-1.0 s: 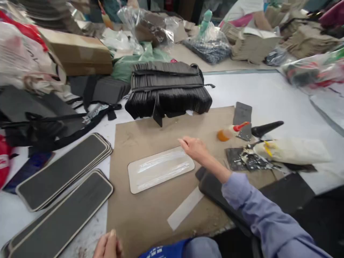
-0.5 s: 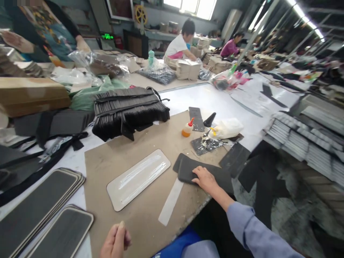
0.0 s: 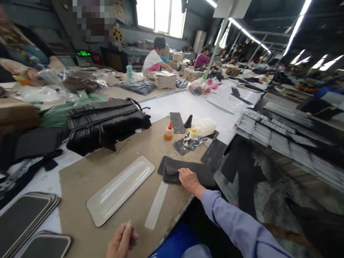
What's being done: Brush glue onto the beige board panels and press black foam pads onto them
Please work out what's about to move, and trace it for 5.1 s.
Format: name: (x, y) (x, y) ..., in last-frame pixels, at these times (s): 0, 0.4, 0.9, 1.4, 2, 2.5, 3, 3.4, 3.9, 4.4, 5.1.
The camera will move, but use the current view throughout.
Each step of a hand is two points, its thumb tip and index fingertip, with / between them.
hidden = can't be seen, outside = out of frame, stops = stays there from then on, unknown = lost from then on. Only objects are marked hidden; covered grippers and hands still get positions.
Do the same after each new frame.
black foam pad: (188, 173) (172, 181) (145, 216) (117, 192) (118, 180) (119, 180) (121, 181) (121, 181) (121, 181) (119, 181) (118, 178)
left hand: (134, 220)/(137, 229) (157, 180)/(158, 182) (117, 231)/(125, 224) (88, 220)/(93, 216) (94, 205)/(92, 215) (96, 205)/(93, 214) (95, 208)/(92, 214) (95, 210)/(93, 215) (92, 213)/(85, 219) (121, 189)/(112, 182) (121, 190)/(111, 183)
right hand: (181, 174)/(179, 173) (171, 194)/(164, 191) (173, 191)/(175, 194) (145, 165)/(151, 167) (141, 160)/(146, 161) (142, 160)/(147, 161) (142, 160)/(148, 160) (142, 160)/(147, 160) (142, 160)/(147, 160) (145, 155)/(149, 154) (136, 163)/(139, 154)

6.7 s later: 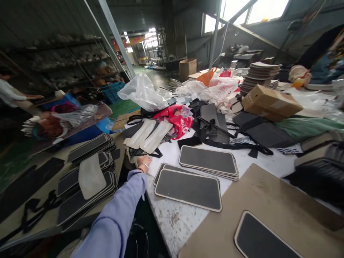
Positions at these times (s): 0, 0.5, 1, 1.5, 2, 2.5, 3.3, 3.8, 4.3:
glued beige board panel: (156, 136) (158, 134) (176, 126) (287, 255) outside outside outside outside hidden

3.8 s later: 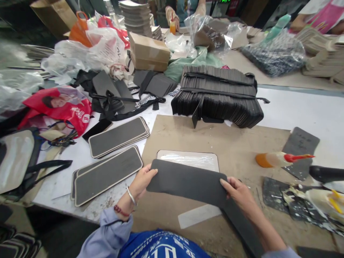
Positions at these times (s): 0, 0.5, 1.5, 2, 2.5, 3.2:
black foam pad: (187, 183) (187, 165) stops
left hand: (160, 170)/(161, 169) (161, 159)/(159, 165) (161, 160)/(159, 165) (160, 161)/(157, 163) (182, 165)/(180, 153) (178, 163)/(176, 152)
right hand: (221, 180)/(226, 190) (213, 162)/(217, 168) (214, 160)/(217, 164) (213, 161)/(217, 163) (216, 160)/(222, 160) (224, 168)/(229, 163)

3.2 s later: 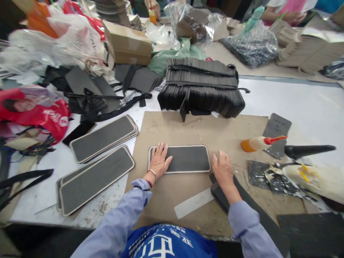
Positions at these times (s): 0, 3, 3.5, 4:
black foam pad: (180, 158) hidden hidden (171, 155)
glued beige board panel: hidden outside outside (3, 241)
left hand: (170, 158)/(167, 146) outside outside outside

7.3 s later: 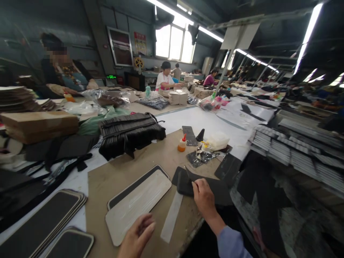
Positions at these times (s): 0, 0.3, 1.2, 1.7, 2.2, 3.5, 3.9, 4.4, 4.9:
glued beige board panel: (139, 205) (139, 205) (139, 205) (144, 200) (142, 201) (143, 203) (144, 203) (141, 199) (143, 192)
black foam pad: (203, 188) (189, 231) (141, 203) (142, 200) (140, 200) (141, 202) (142, 202) (139, 197) (141, 190)
left hand: (161, 224)/(159, 214) (164, 220)/(169, 217) (109, 232)/(107, 245) (113, 229)/(110, 237) (107, 229)/(105, 238) (108, 230)/(104, 235) (107, 230)/(103, 234) (106, 219)/(104, 228) (112, 206)/(111, 217)
right hand: (193, 186)/(193, 190) (175, 230)/(173, 220) (164, 180)/(169, 183) (163, 181)/(168, 182) (162, 182)/(167, 184) (163, 183)/(167, 182) (164, 184)/(169, 183) (162, 177)/(167, 179) (162, 172)/(166, 173)

